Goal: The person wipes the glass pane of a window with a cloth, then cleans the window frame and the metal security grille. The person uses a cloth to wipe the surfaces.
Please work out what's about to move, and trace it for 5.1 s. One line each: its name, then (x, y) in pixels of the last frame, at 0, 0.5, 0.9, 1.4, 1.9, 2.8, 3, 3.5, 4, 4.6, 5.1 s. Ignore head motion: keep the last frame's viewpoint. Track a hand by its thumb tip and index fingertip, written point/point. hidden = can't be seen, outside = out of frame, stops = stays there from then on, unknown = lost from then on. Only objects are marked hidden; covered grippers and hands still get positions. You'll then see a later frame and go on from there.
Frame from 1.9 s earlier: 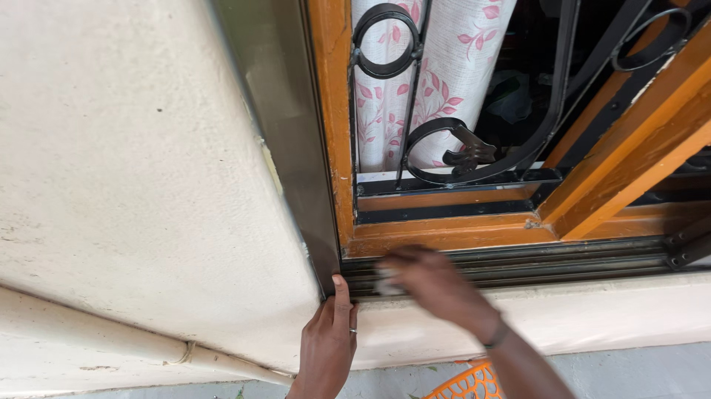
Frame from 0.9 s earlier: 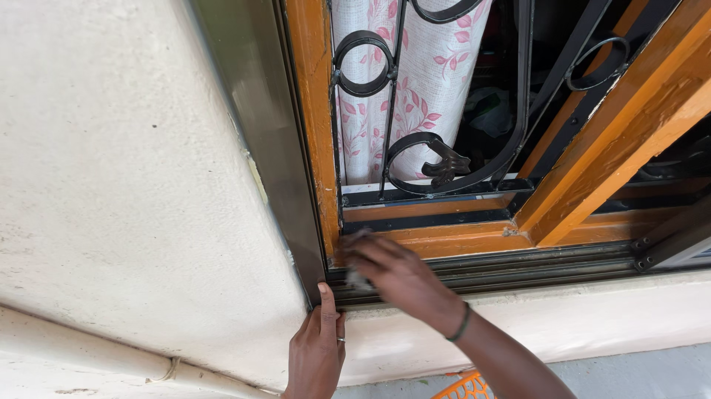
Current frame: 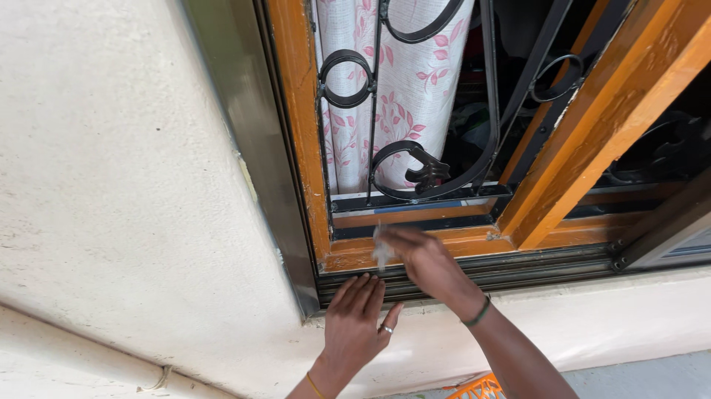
small grey cloth: (382, 247) (442, 227) (387, 232) (360, 233) (340, 252) (341, 202) (344, 193) (344, 198) (345, 211) (375, 238) (371, 236)
left hand: (401, 305)/(382, 284) (407, 311)/(388, 283) (406, 312)/(388, 283) (404, 311)/(387, 284) (404, 318)/(387, 294) (391, 317)/(368, 290) (398, 318)/(366, 282) (396, 310)/(367, 283) (398, 312)/(366, 284) (394, 314)/(368, 285) (397, 319)/(373, 287)
right hand: (408, 255)/(376, 241) (453, 241)/(449, 238) (407, 235)/(386, 216) (376, 239)/(358, 226) (354, 255)/(329, 248) (351, 243)/(337, 207) (345, 225)/(334, 199) (347, 231)/(331, 204) (357, 241)/(337, 223) (402, 244)/(375, 230) (391, 251)/(366, 229)

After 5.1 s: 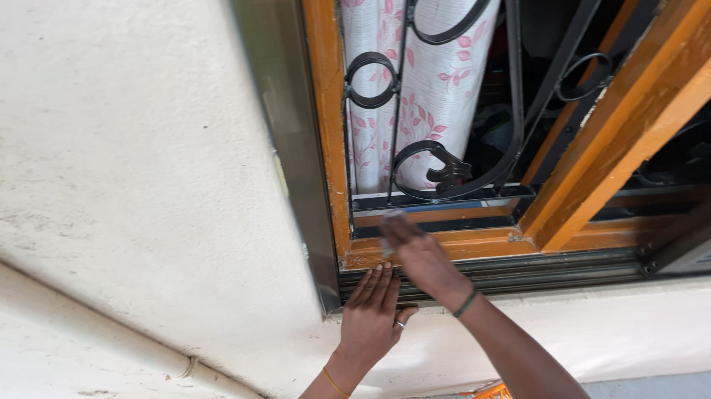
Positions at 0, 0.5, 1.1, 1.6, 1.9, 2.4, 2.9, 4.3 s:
small grey cloth: (391, 231) (501, 240) (522, 249) (498, 267) (543, 262) (553, 259) (439, 268) (508, 236)
right hand: (411, 245)/(386, 223) (509, 260)/(495, 241) (529, 258)/(514, 245) (520, 296)/(489, 273) (547, 302)/(529, 265) (549, 284)/(547, 270) (455, 292)/(435, 269) (518, 253)/(505, 235)

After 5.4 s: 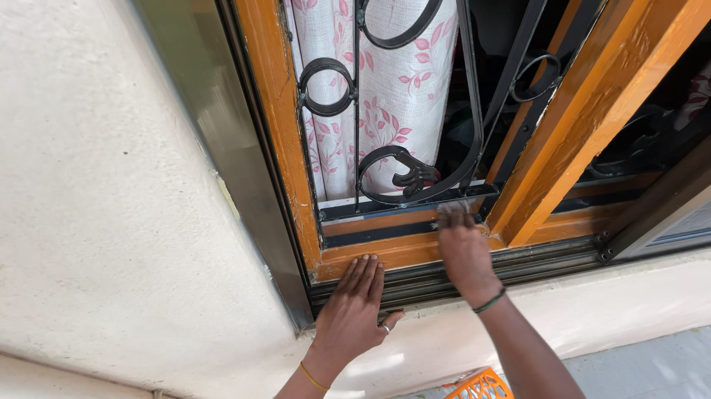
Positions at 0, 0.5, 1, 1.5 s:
small grey cloth: (451, 211) (416, 220) (445, 224) (474, 227)
right hand: (453, 233)/(444, 208) (436, 232)/(415, 213) (458, 224)/(461, 222) (476, 248)/(462, 234)

